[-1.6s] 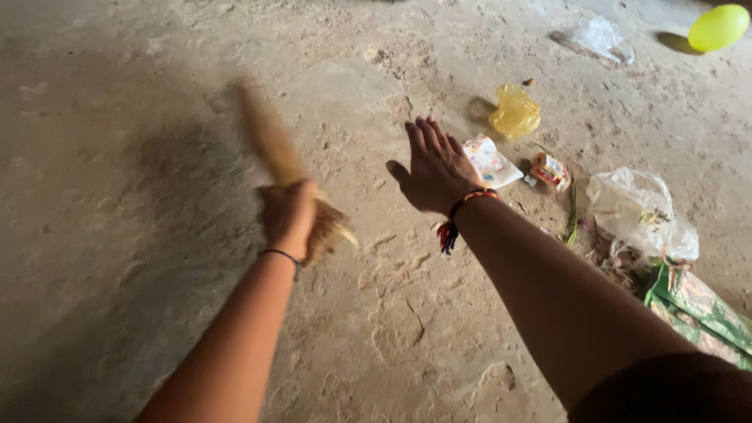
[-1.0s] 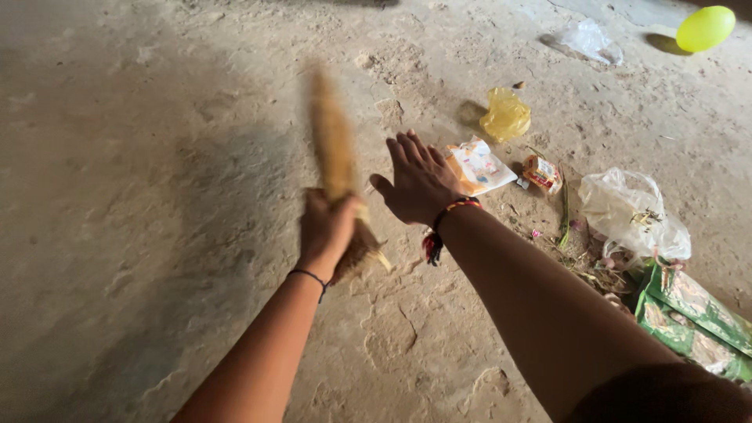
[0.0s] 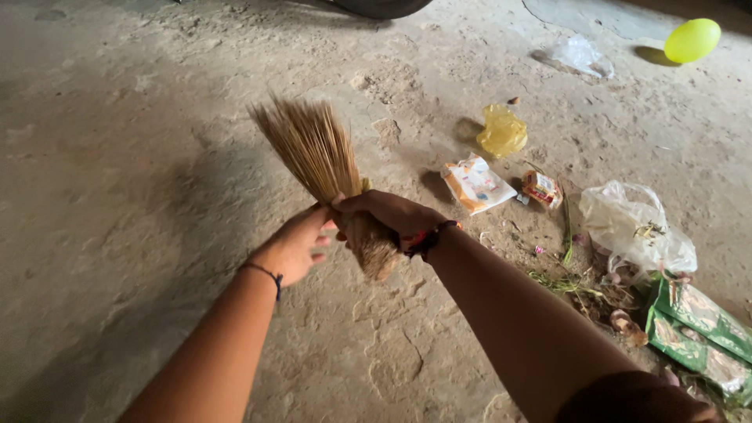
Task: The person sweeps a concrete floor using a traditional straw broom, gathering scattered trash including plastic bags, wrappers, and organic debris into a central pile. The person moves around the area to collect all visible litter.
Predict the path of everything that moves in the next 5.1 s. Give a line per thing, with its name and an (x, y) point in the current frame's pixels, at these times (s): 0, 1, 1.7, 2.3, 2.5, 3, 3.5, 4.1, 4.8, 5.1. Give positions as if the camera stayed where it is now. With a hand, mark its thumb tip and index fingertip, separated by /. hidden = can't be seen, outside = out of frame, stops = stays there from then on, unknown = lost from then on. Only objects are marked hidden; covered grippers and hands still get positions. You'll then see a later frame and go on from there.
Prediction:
straw hand broom: (333, 186) (459, 199) (340, 255) (356, 265) (465, 275) (427, 304) (467, 252) (505, 219) (474, 234) (504, 251)
white and orange wrapper: (477, 184) (520, 161) (533, 163) (533, 163) (533, 163) (544, 140) (567, 136) (523, 112) (474, 117) (474, 117)
yellow plastic bag: (502, 132) (520, 119) (524, 113) (540, 124) (540, 124) (532, 114) (527, 124) (558, 112) (548, 126) (548, 126)
small crumpled orange-red wrapper: (542, 189) (560, 182) (574, 180) (574, 180) (574, 180) (578, 172) (572, 178) (591, 151) (588, 168) (588, 168)
left hand: (341, 202)/(342, 206) (364, 189)/(349, 179) (404, 196)/(401, 191) (433, 208)/(432, 206) (412, 209)/(413, 205) (413, 208)/(414, 206) (427, 214)/(429, 212) (431, 213)/(434, 210) (440, 215)/(440, 211) (429, 214)/(429, 210)
right hand: (342, 203)/(338, 220) (448, 252)/(462, 259) (383, 303)/(398, 309) (404, 316)/(414, 311) (474, 298)/(478, 310) (485, 320)/(490, 327) (484, 297)/(496, 312) (493, 258)/(504, 269) (461, 274)/(476, 279) (504, 284)/(496, 291)

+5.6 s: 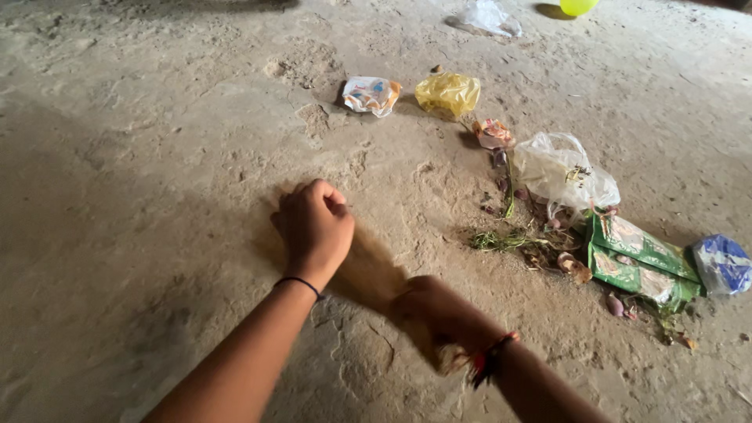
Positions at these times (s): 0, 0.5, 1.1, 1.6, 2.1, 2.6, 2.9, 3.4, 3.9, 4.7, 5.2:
straw hand broom: (374, 282) (377, 257) (401, 228) (490, 228) (481, 239) (263, 178) (371, 236) (412, 217) (330, 148) (399, 229) (394, 245)
left hand: (337, 208)/(338, 206) (360, 202)/(352, 189) (352, 205)/(346, 192) (368, 213)/(354, 185) (393, 234)/(381, 234) (313, 218)/(286, 229) (387, 250)/(387, 269) (447, 260)/(439, 270) (367, 228)/(339, 213) (400, 247)/(391, 256) (398, 267)/(396, 276)
right hand: (400, 299)/(398, 296) (383, 287)/(395, 285) (406, 281)/(420, 286) (474, 257)/(486, 266) (471, 272)/(478, 281) (458, 241)/(452, 244) (438, 263)/(431, 273) (407, 305)/(402, 291) (438, 272)/(417, 260) (440, 267)/(421, 286) (437, 273)/(417, 300)

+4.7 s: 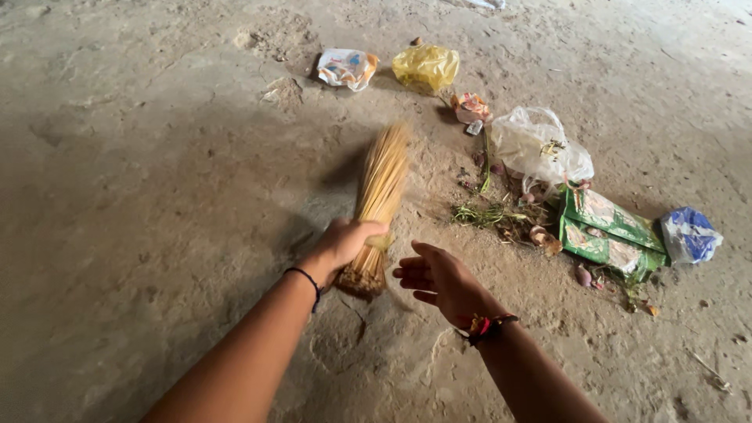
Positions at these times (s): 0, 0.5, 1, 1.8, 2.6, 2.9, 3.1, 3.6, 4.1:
straw hand broom: (376, 209) (371, 224) (353, 316) (415, 232) (370, 213) (394, 227) (405, 208) (417, 193) (402, 164)
left hand: (377, 226)/(370, 236) (375, 247)/(374, 256) (353, 186)/(334, 174) (368, 197)/(363, 185) (354, 197)/(354, 193) (352, 190)/(348, 183) (357, 194)/(354, 184) (336, 185)/(339, 168) (340, 160)/(341, 160)
right hand: (417, 245)/(400, 265) (413, 251)/(396, 279) (389, 318)/(394, 322) (414, 268)/(418, 281) (356, 245)/(364, 251) (396, 266)/(400, 276) (399, 238)/(404, 249) (421, 226)/(429, 239) (408, 196)/(426, 215)

